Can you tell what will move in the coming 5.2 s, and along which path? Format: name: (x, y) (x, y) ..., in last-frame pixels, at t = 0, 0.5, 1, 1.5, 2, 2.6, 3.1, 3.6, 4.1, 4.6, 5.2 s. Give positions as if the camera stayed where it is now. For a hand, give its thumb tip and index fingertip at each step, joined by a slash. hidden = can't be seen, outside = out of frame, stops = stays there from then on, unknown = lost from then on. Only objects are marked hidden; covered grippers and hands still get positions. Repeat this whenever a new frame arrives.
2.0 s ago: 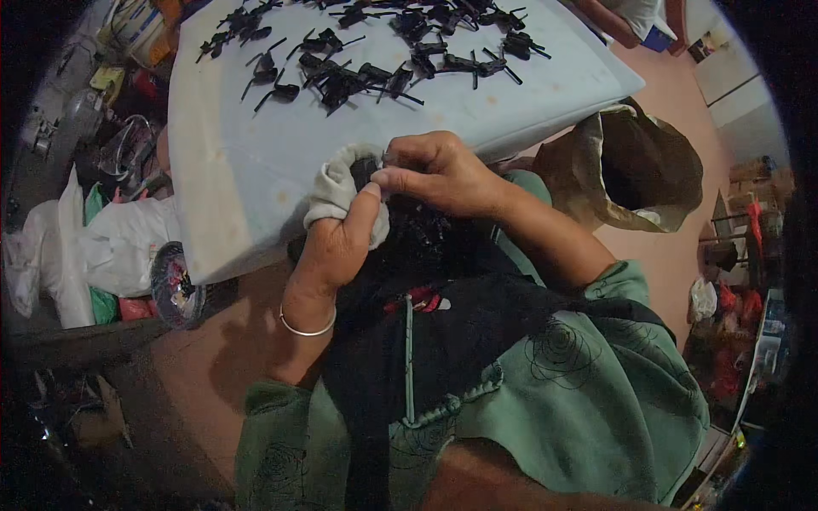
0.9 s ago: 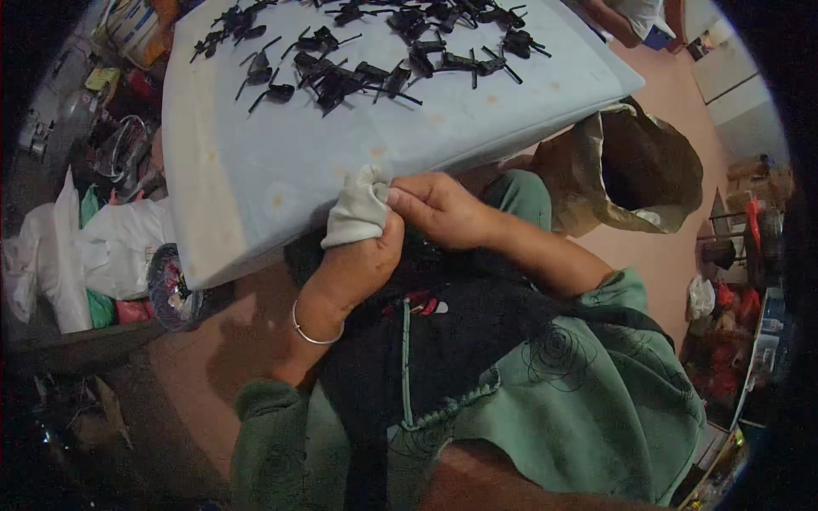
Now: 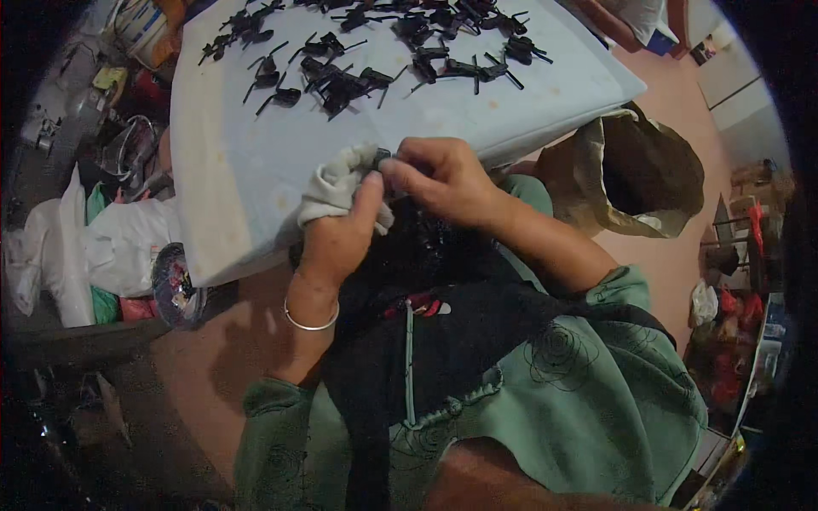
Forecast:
black plastic part with stems: (381, 160) (379, 170) (372, 182) (361, 185) (376, 183) (392, 190) hidden hidden hidden hidden hidden
black plastic part with stems: (492, 72) (492, 72) (492, 72) (492, 72) (492, 72) (492, 72) (495, 72) (476, 81) (394, 185) (384, 205) (381, 200)
left hand: (376, 177)/(373, 156) (378, 187)/(374, 165) (373, 194)/(371, 175) (380, 190)/(372, 177) (380, 197)/(383, 169) (396, 207)/(395, 191) (405, 193)/(400, 178) (400, 189)/(385, 162) (385, 188)/(382, 172) (391, 208)/(383, 183) (379, 205)/(375, 177)
right hand: (388, 171)/(404, 177) (378, 178)/(382, 196) (382, 192)/(383, 207) (391, 183)/(391, 197) (391, 190)/(400, 197) (393, 188)/(404, 201) (500, 92)/(511, 91) (491, 99)/(500, 108) (404, 225)/(425, 208) (405, 208)/(415, 211) (385, 193)/(384, 215)

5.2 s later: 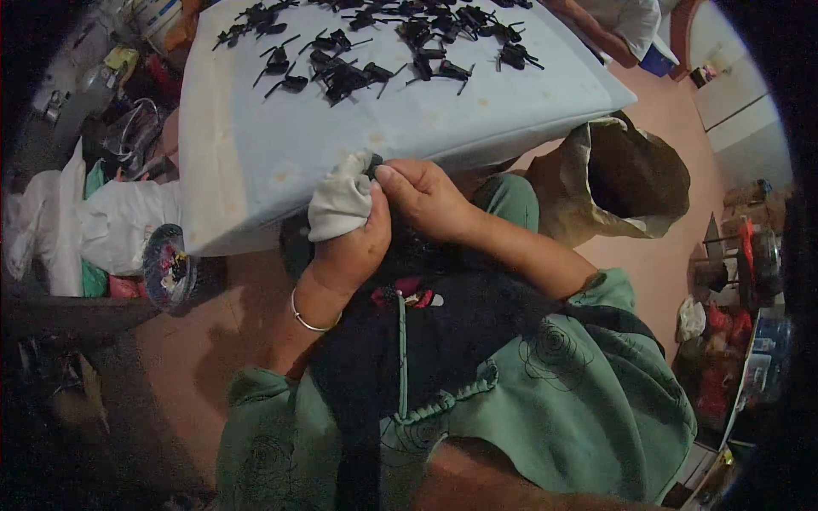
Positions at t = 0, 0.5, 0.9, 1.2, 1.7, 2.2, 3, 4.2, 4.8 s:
black plastic part with stems: (374, 165) (369, 175) (356, 172) (365, 169) (380, 174) hidden hidden hidden hidden
black plastic part with stems: (454, 72) (454, 72) (454, 72) (454, 72) (454, 72) (454, 72) (393, 151) (364, 155) (376, 166)
left hand: (372, 183)/(370, 157) (367, 190)/(366, 168) (370, 186)/(362, 173) (368, 183)/(367, 165) (380, 187)/(380, 164) (390, 194)/(389, 171) (388, 161)/(386, 144) (372, 169)/(370, 158) (383, 179)/(382, 163)
right hand: (378, 171)/(376, 194) (373, 181)/(377, 206) (388, 182)/(385, 186) (395, 184)/(402, 182) (389, 180)/(401, 189) (410, 149)/(419, 158) (405, 175)/(411, 172) (398, 174)/(397, 178) (394, 171)/(404, 179)

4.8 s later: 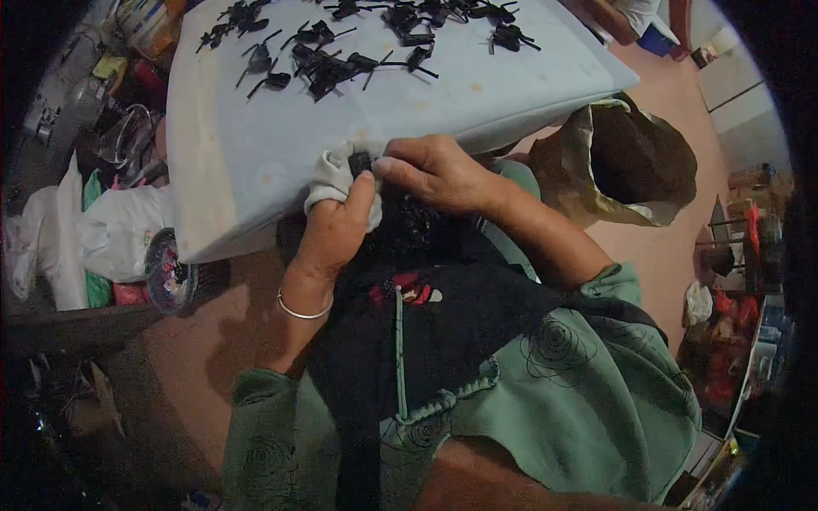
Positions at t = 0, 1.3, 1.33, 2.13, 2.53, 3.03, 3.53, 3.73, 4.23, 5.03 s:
black plastic part with stems: (417, 59) (406, 81) (392, 96) (378, 156) (376, 144) (329, 146) (358, 162) (351, 160) (347, 168) hidden
left hand: (370, 175)/(370, 158) (371, 149)/(361, 127) (371, 144)/(361, 122) (394, 171)/(395, 153) (374, 164)/(371, 145) (338, 154)/(337, 138) (366, 175)/(375, 158) (360, 176)/(361, 154) (360, 179)/(347, 152) (324, 148)/(332, 135)
right hand: (382, 167)/(394, 174) (429, 112)/(431, 108) (424, 128)/(426, 122) (388, 143)/(405, 142) (377, 154)/(385, 175) (383, 172)/(392, 167) (374, 153)/(384, 150) (376, 166)/(390, 169) (356, 168)/(362, 183) (364, 181)/(378, 182)

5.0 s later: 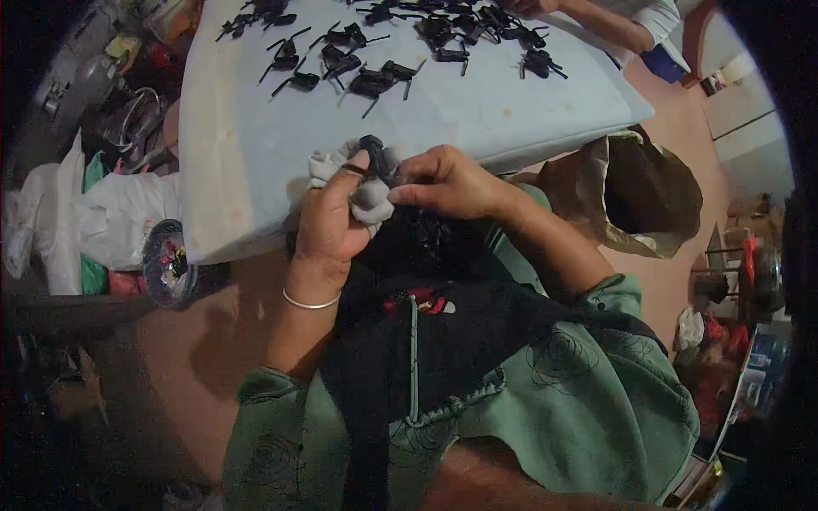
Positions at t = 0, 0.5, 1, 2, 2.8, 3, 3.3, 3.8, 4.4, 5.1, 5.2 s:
black plastic part with stems: (372, 152) (380, 169) (383, 162) (385, 170) hidden hidden hidden hidden hidden hidden hidden
black plastic part with stems: (399, 72) (399, 72) (399, 72) (399, 72) (414, 91) (392, 148) (396, 156) (390, 159) (359, 157) (381, 173) (381, 171)
left hand: (357, 157)/(365, 145) (391, 180)/(392, 165) (388, 176)/(384, 159) (388, 181)/(387, 157) (384, 170)/(385, 159) (391, 161)/(391, 146) (390, 168)/(389, 151) (388, 174)/(387, 159) (366, 165)/(369, 162) (386, 184)/(384, 161) (384, 187)/(383, 164)
right hand: (394, 196)/(407, 197) (391, 158)/(404, 165) (383, 166)/(385, 184) (387, 179)/(397, 189) (421, 107)/(432, 101) (413, 152)/(425, 153) (395, 200)/(409, 185) (396, 170)/(408, 177) (404, 186)/(408, 179) (386, 176)/(399, 189) (383, 178)/(394, 191)

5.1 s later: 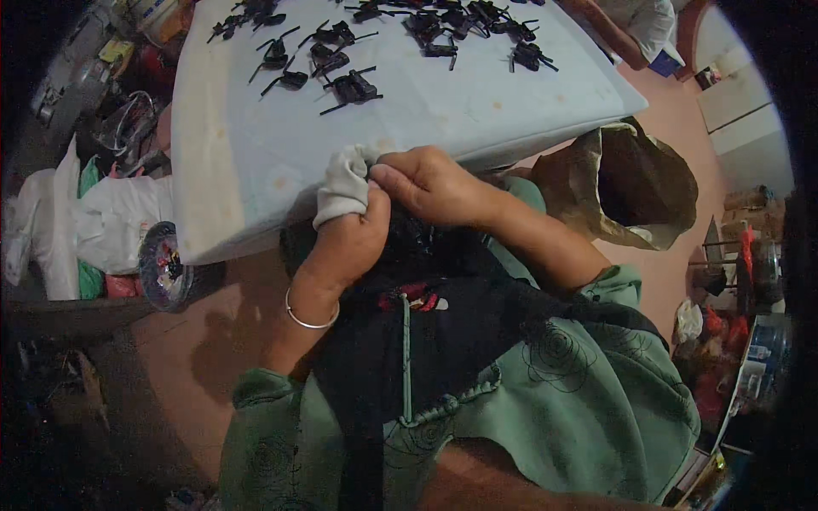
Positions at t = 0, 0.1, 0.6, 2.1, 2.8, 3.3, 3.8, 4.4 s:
black plastic part with stems: (362, 86) (362, 86) (364, 80) (367, 158) (363, 164) (370, 166) (369, 170) hidden
black plastic part with stems: (346, 91) (346, 91) (346, 91) (346, 91) (346, 91) (346, 91) (346, 91) (358, 117)
left hand: (375, 180)/(373, 157) (373, 183)/(372, 160) (384, 189)/(381, 173) (368, 179)/(368, 162) (367, 173)/(360, 157) (369, 177)/(374, 153) (368, 184)/(368, 161) (347, 174)/(359, 165)
right hand: (375, 172)/(389, 185) (372, 175)/(384, 187) (364, 89)/(383, 82) (366, 162)/(378, 181) (378, 160)/(384, 177) (384, 171)/(383, 163) (370, 174)/(380, 181) (391, 138)/(389, 128)

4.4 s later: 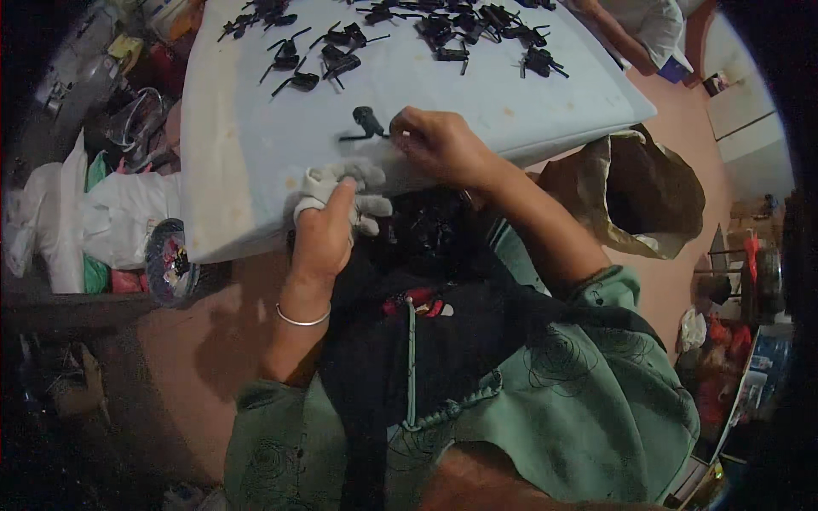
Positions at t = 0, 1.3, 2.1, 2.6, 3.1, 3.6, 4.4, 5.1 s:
black plastic part with stems: (367, 121) (378, 165) (373, 172) (379, 172) hidden hidden hidden hidden
black plastic part with stems: (304, 82) (304, 82) (304, 82) (304, 82) (303, 84) (413, 99) stops
bunch of black plastic parts: (327, 52) (327, 52) (327, 52) (327, 52) (327, 52) (454, 55) (444, 59) (444, 59)
bunch of black plastic parts: (263, 14) (263, 14) (263, 14) (263, 14) (263, 14) (263, 14) (265, 26) (374, 34)
left hand: (355, 178)/(368, 169) (378, 183)/(374, 161) (380, 190)/(381, 166) (387, 192)/(383, 167) (303, 60)/(271, 46) (433, 51)/(420, 37) (237, 16)/(222, 47) outside
right hand: (400, 142)/(397, 132) (376, 170)/(388, 184) (389, 172)/(397, 180) (383, 176)/(396, 189) (457, 102)/(467, 117) (452, 112)/(462, 122) (491, 155)/(498, 156) (476, 140)/(484, 143)

